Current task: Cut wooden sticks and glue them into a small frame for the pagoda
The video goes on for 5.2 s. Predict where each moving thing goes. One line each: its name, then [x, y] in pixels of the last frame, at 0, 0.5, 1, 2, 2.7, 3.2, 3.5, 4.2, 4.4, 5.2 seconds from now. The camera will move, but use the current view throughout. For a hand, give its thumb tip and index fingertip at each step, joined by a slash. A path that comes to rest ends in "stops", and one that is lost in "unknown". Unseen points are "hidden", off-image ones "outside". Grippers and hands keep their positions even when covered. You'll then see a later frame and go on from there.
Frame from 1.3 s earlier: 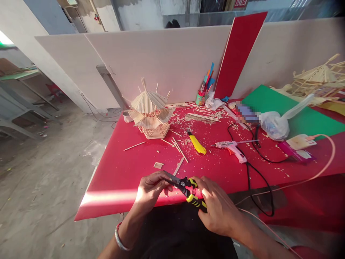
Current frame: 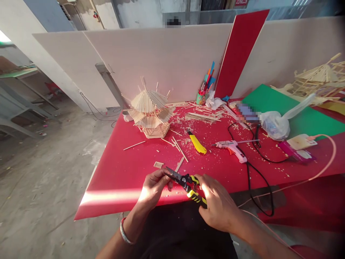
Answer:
yellow and black snips: [190, 187] [188, 191] [202, 180] [218, 181] stops
pink hot glue gun: [232, 148] [232, 148] [232, 148] [232, 148] [232, 148] [232, 148] [232, 148] [229, 146] [237, 143] [182, 154]
short wooden stick piece: [168, 174] [167, 175] [165, 175] [163, 169] [164, 170] hidden hidden hidden hidden [159, 178]
left hand: [172, 174]/[171, 181] [171, 178]/[171, 186] [166, 175]/[166, 182] [160, 172]/[163, 175] [160, 171]/[162, 175] [159, 171]/[162, 175] [160, 171]/[162, 174] [162, 168]/[164, 170] [162, 167]/[164, 171] [155, 181]/[155, 185]
right hand: [205, 205]/[195, 176] [205, 211]/[192, 181] [217, 195]/[205, 177] [166, 171]/[165, 172] [166, 168]/[166, 170] [166, 167]/[166, 170] [167, 168]/[167, 169] [235, 153]/[236, 151] [240, 152]/[241, 146] [183, 162]/[187, 155]

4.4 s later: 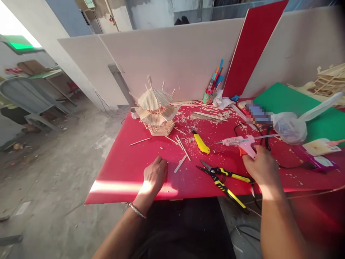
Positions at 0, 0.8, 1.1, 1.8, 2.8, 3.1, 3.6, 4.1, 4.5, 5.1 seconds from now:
pink hot glue gun: [243, 144] [184, 153] [183, 153] stops
short wooden stick piece: hidden [161, 174] [161, 173] [162, 171] [163, 169] [163, 169] [163, 170] [163, 169] [164, 169] [164, 166]
left hand: [164, 163]/[166, 168] [157, 177]/[157, 180] [158, 175]/[157, 180] [159, 173]/[159, 177] [161, 170]/[162, 175] stops
right hand: [246, 154]/[247, 148] [185, 160]/[189, 154] [184, 159]/[188, 154] stops

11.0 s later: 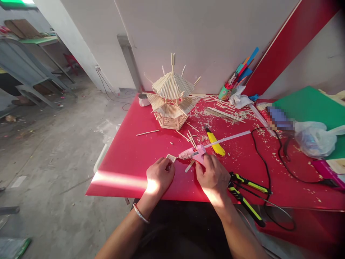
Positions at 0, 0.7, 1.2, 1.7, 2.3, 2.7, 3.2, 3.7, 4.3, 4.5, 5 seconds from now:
pink hot glue gun: [196, 153] [194, 153] [195, 153] [196, 153] [194, 153] [190, 152] [195, 152] [196, 154] [199, 156] [200, 155] [208, 154]
right hand: [199, 160]/[201, 155] [197, 160]/[200, 155] [199, 160]/[201, 156] [200, 161]/[202, 156] [197, 160]/[200, 155] [195, 158]/[197, 153] [199, 159]/[201, 153] [197, 161]/[204, 155] [198, 164]/[207, 157] [199, 164]/[209, 156] [205, 162]/[215, 155]

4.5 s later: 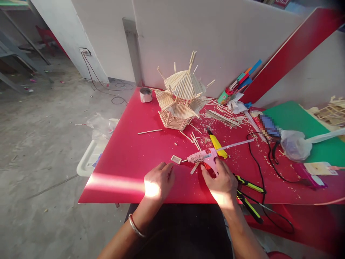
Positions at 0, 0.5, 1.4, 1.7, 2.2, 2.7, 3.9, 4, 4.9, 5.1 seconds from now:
pink hot glue gun: [206, 157] [213, 155] [241, 151] [241, 149] [241, 151] [243, 151] [246, 155] stops
long thin wooden stick: [150, 132] [150, 132] [150, 132] [152, 131] [160, 150] [170, 165] [173, 162] stops
left hand: [170, 169]/[173, 171] [169, 165]/[171, 168] [152, 134]/[155, 133] [148, 134]/[151, 130] [155, 147]/[157, 150] [168, 160]/[168, 164] [169, 158]/[171, 161] stops
right hand: [204, 165]/[213, 158] [211, 164]/[218, 157] [239, 157]/[242, 160] [238, 153]/[242, 156] [239, 159]/[244, 158] [244, 155]/[252, 157] [182, 170]/[178, 168] stops

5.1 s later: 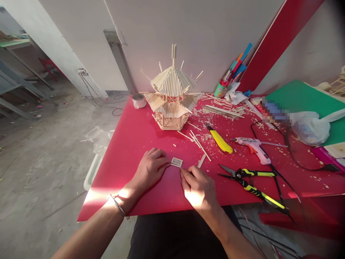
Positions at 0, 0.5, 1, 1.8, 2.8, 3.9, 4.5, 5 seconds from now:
yellow and black snips: [247, 181] [247, 181] [247, 181] [247, 181] [215, 181] [191, 186] [194, 193] [203, 200]
long thin wooden stick: [174, 165] [174, 165] [174, 165] [173, 167] [184, 166] [175, 172] [178, 191] [177, 189]
left hand: [170, 162]/[171, 165] [169, 161]/[171, 164] [169, 161]/[172, 164] [168, 163]/[168, 167] [188, 175]/[182, 176] [177, 188]/[175, 190] [179, 204]/[168, 219] [179, 200]/[172, 206]
right hand: [186, 173]/[180, 170] [186, 173]/[180, 171] [186, 173]/[180, 171] [188, 178]/[181, 174] [230, 199]/[221, 169] [206, 197]/[194, 177] [211, 211]/[193, 181] [220, 222]/[196, 193]

